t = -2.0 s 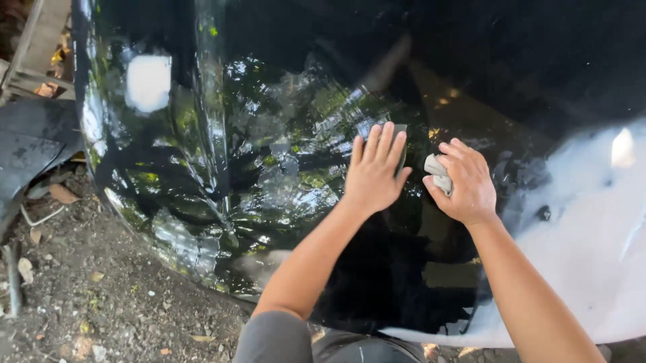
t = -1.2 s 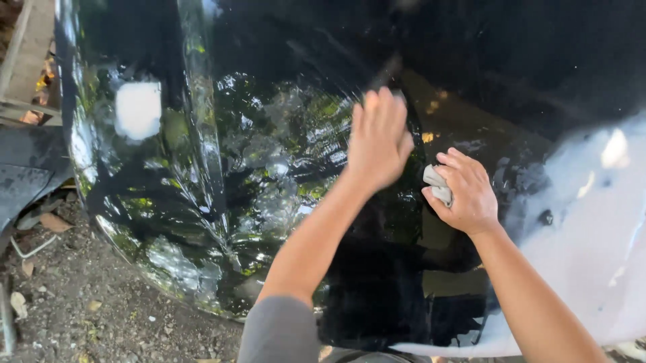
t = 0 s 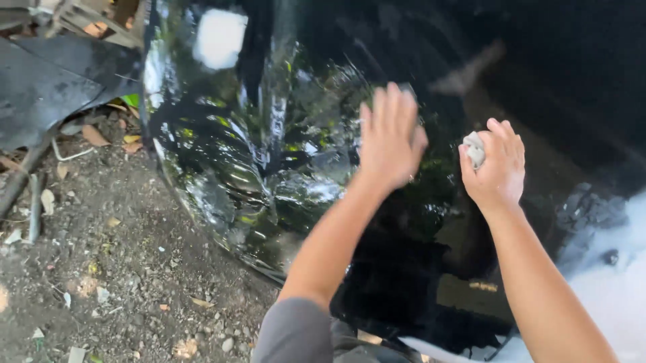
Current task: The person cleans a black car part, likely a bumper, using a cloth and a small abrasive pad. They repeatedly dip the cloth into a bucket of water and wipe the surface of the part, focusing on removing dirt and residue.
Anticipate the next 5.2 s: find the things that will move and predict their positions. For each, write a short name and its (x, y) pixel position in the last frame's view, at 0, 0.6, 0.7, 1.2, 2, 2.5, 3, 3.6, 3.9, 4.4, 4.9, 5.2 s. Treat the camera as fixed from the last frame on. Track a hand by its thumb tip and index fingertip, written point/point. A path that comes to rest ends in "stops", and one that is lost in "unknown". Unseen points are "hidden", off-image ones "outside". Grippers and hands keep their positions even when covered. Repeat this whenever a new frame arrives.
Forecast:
small grey abrasive pad: (399, 103) (386, 101) (351, 43) (378, 33) (426, 39) (385, 137) (365, 120) (331, 102) (332, 108) (307, 68) (303, 76) (306, 66)
crumpled white cloth: (474, 149) (471, 142) (471, 144) (470, 142) (472, 141) (476, 138) (476, 143) (473, 140) (474, 147) (466, 132) (465, 127) (469, 132)
left hand: (424, 137)/(408, 96) (406, 137)/(398, 96) (383, 76)/(368, 45) (402, 46)/(379, 13) (445, 66)/(431, 23) (410, 163)/(394, 123) (389, 153)/(377, 112) (362, 119)/(334, 89) (360, 126)/(338, 93) (334, 83)/(314, 51) (329, 94)/(303, 61) (333, 84)/(305, 52)
right hand: (465, 149)/(482, 137) (461, 143)/(478, 128) (460, 142)/(477, 128) (460, 142)/(477, 127) (464, 147)/(477, 132) (467, 140)/(480, 125) (466, 143)/(481, 131) (463, 145)/(478, 133) (463, 144)/(479, 132) (455, 131)/(468, 123) (459, 137)/(469, 125) (463, 138)/(472, 125)

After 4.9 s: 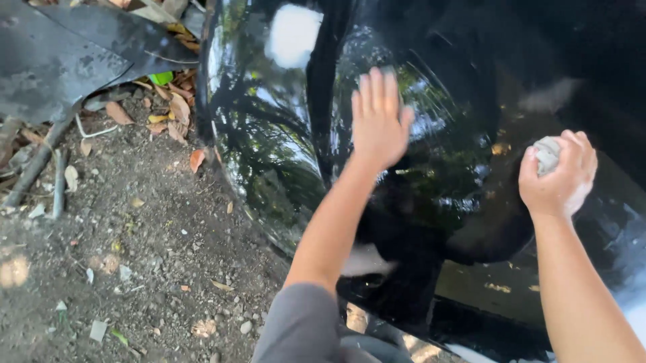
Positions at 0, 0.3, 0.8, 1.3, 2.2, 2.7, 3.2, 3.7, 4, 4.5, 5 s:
small grey abrasive pad: (385, 89) (388, 78) (387, 69) (385, 79) (433, 67) (442, 160) (408, 217) (391, 199) (441, 240) (462, 247) (473, 187)
crumpled white cloth: (546, 155) (549, 160) (548, 160) (551, 160) (543, 160) (547, 160) (549, 157) (548, 161) (549, 154) (533, 171) (545, 172)
left hand: (409, 109)/(388, 73) (415, 99)/(390, 63) (415, 93)/(385, 62) (410, 105)/(383, 70) (450, 96)/(436, 56) (455, 200)/(448, 156) (422, 231)/(410, 191) (414, 221)/(395, 185) (461, 268)/(443, 232) (483, 275)/(473, 234) (487, 215)/(481, 175)
right hand: (538, 164)/(552, 154) (541, 165)/(555, 154) (539, 166)/(553, 155) (543, 167)/(556, 157) (534, 161)/(549, 157) (536, 159)/(552, 152) (540, 165)/(553, 155) (542, 168)/(556, 157) (540, 164)/(555, 152) (524, 173)/(539, 160) (539, 175)/(544, 162)

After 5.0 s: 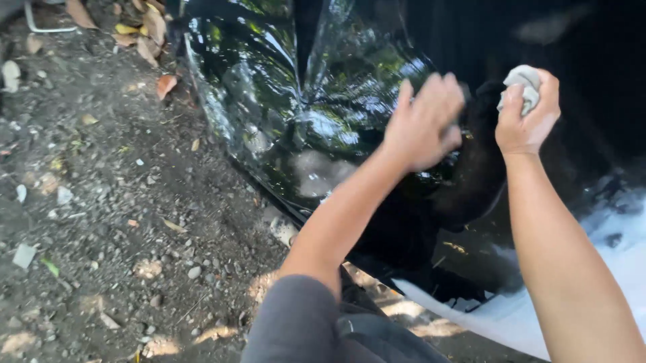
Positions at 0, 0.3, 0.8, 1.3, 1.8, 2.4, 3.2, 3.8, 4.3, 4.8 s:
small grey abrasive pad: (448, 101) (460, 170) (351, 116) (332, 84) (329, 85) (316, 101) (315, 96) (332, 56) (340, 66) (361, 118)
crumpled white cloth: (521, 89) (525, 87) (507, 91) (511, 85) (503, 86) (500, 83) stops
left hand: (457, 133)/(459, 87) (470, 188)/(482, 140) (377, 138)/(355, 98) (358, 100)/(328, 68) (355, 102)/(323, 69) (336, 124)/(313, 92) (340, 116)/(307, 86) (347, 75)/(324, 45) (369, 79)/(337, 49) (388, 139)/(357, 102)
right hand: (514, 91)/(522, 78) (524, 80)/(531, 70) (502, 91)/(513, 77) (502, 96)/(513, 81) (495, 96)/(507, 81) (494, 95)/(505, 79) (490, 96)/(506, 80) stops

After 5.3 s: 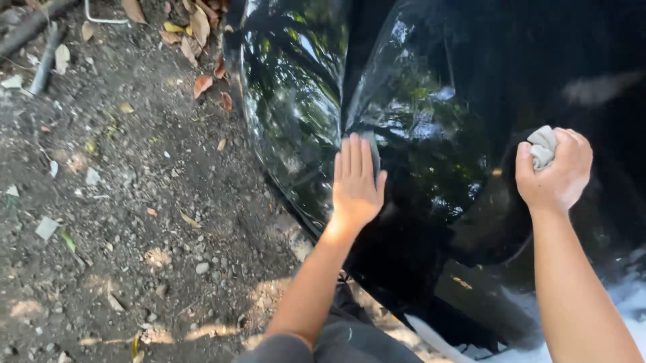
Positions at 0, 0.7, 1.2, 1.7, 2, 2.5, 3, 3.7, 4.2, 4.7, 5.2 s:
small grey abrasive pad: (366, 151) (391, 111) (401, 137) (388, 182) (360, 167) (353, 166) (346, 176) (401, 212) (372, 160) (401, 150) (391, 173)
left hand: (389, 163)/(366, 128) (414, 131)/(399, 95) (433, 161)/(411, 132) (418, 195)/(387, 168) (402, 186)/(375, 157) (386, 179)/(353, 156) (375, 185)/(341, 164) (423, 234)/(404, 197) (397, 174)/(371, 146) (433, 164)/(406, 135) (419, 190)/(391, 160)
right hand: (530, 151)/(552, 137) (529, 159)/(548, 147) (535, 159)/(552, 148) (528, 160)/(545, 148) (530, 159)/(547, 147) (528, 158)/(544, 146) (531, 161)/(547, 149) stops

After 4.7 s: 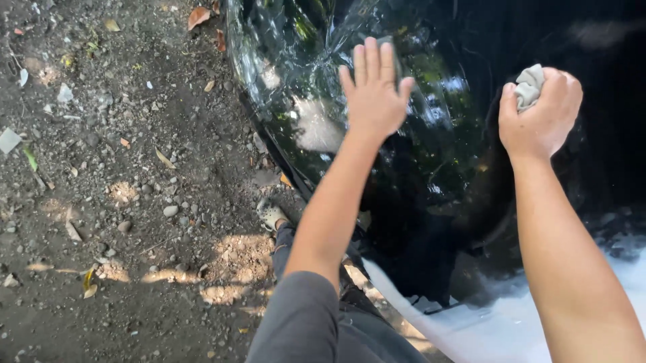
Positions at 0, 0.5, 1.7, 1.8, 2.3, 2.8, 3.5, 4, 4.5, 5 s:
small grey abrasive pad: (383, 61) (368, 88) (292, 103) (299, 109) (331, 147) (372, 155) (351, 86) (405, 168) (388, 195) (347, 185)
left hand: (414, 81)/(391, 43) (396, 112)/(371, 74) (329, 118)/(301, 90) (326, 116)/(296, 94) (361, 168)/(336, 136) (391, 166)/(368, 130) (379, 107)/(349, 71) (420, 200)/(405, 156) (399, 208)/(385, 170) (370, 208)/(353, 176)

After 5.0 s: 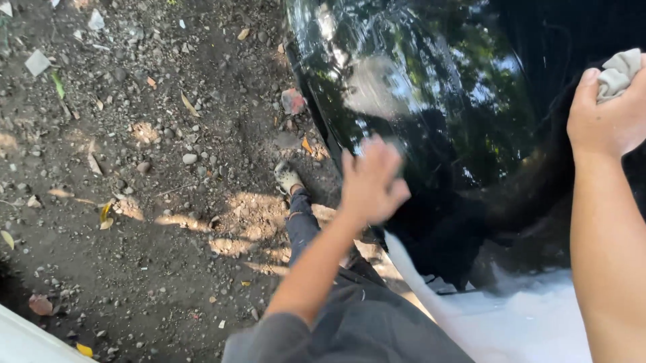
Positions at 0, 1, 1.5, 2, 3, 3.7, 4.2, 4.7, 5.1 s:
small grey abrasive pad: (385, 157) (337, 98) (341, 121) (325, 116) (412, 161) (407, 113) (288, 146) (131, 158) (108, 63)
crumpled white cloth: (618, 74) (615, 94) hidden hidden (626, 75) (620, 76) (452, 28) outside outside
left hand: (405, 185)/(393, 149) (365, 124)/(340, 95) (367, 148)/(343, 120) (354, 137)/(326, 115) (431, 195)/(412, 153) (427, 146)/(417, 106) (290, 157)/(289, 137) (130, 163)/(137, 155) (99, 62)/(112, 64)
right hand: (595, 90)/(631, 70) (605, 85)/(605, 83) unknown

